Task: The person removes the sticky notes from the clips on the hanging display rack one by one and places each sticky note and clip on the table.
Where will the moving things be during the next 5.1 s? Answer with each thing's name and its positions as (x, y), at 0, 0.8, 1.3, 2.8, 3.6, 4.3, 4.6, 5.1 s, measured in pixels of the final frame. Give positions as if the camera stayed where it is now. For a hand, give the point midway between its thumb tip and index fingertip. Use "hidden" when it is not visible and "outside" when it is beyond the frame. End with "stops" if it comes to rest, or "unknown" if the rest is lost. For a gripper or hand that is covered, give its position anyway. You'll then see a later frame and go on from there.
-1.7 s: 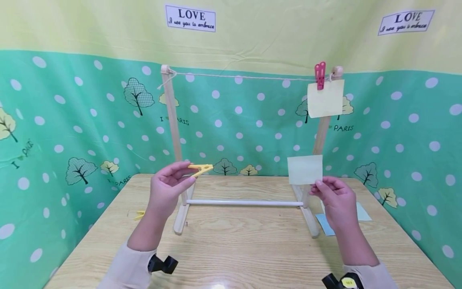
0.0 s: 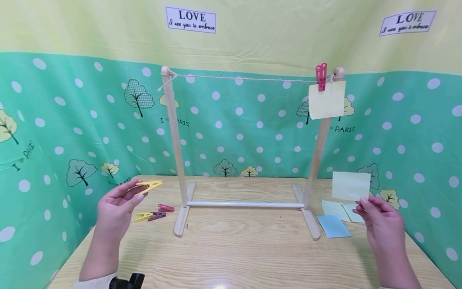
yellow clothespin: (149, 186) (140, 192) (134, 197) (131, 228) stops
pale green sticky note: (351, 185) (361, 192) (369, 196) (373, 226) (359, 235) stops
left hand: (134, 189) (125, 195) (120, 200) (119, 229) (123, 233) (121, 221) (124, 218) (136, 212)
right hand: (363, 199) (375, 206) (381, 210) (391, 234) (378, 242) unknown

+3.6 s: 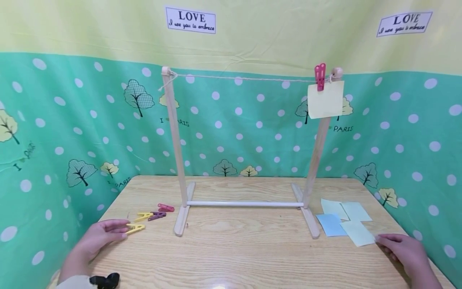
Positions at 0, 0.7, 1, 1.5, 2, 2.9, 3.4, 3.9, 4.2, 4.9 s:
left hand: (123, 233) (121, 221) (124, 218) (136, 212) (145, 204) (170, 192) (187, 190) (200, 184) (211, 180) (234, 171)

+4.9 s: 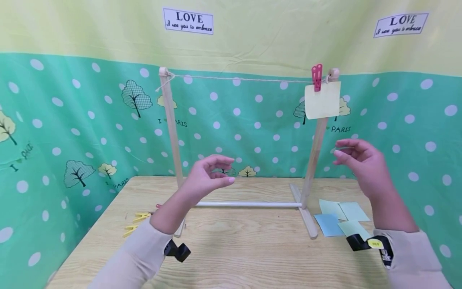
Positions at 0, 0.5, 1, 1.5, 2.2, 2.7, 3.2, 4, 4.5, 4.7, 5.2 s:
pink clothespin: (317, 78) (317, 78) (317, 78) (317, 78) (317, 78) (317, 78) (316, 75) (316, 78) (314, 82) (309, 81) (301, 84)
left hand: (231, 172) (249, 163) (262, 153) (281, 138) (304, 100) (315, 76) (318, 73) (321, 78) (312, 78) (305, 76) (295, 81)
right hand: (336, 150) (335, 139) (337, 129) (335, 117) (335, 108) (335, 107) (333, 107) (333, 107) (333, 110) (333, 112) (330, 116)

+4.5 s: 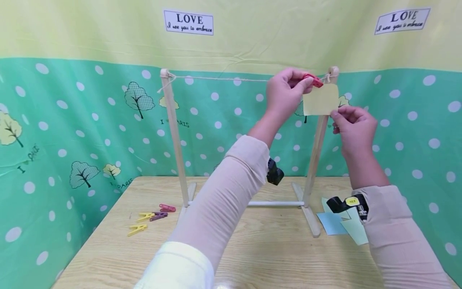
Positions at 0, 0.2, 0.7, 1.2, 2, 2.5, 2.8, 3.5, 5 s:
pink clothespin: (313, 80) (308, 79) (300, 83) (297, 92) (284, 110) (268, 120) (259, 127) (242, 148) (198, 177)
pale yellow sticky note: (320, 100) (320, 102) (318, 105) (316, 111) (315, 120) (316, 128) (316, 133) (314, 144) (322, 172)
left hand: (311, 76) (304, 74) (295, 80) (291, 90) (275, 106) (259, 116) (250, 125) (234, 147) (188, 178)
right hand: (334, 108) (333, 110) (330, 114) (329, 120) (328, 130) (329, 139) (330, 144) (328, 155) (336, 182)

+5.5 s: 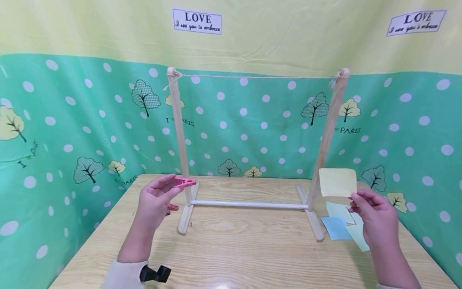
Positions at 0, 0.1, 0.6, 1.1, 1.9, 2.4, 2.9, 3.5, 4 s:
pink clothespin: (185, 184) (181, 184) (165, 192) (151, 196) (137, 202) (134, 206) (131, 214) (134, 220) (135, 220)
pale yellow sticky note: (338, 182) (340, 184) (348, 188) (358, 192) (369, 201) (370, 208) (374, 215) (385, 229) (389, 234)
left hand: (173, 183) (170, 184) (151, 193) (137, 197) (126, 203) (124, 209) (123, 216) (124, 223) (125, 223)
right hand: (353, 193) (356, 194) (366, 199) (375, 204) (386, 213) (386, 218) (392, 227) (404, 241) (414, 249)

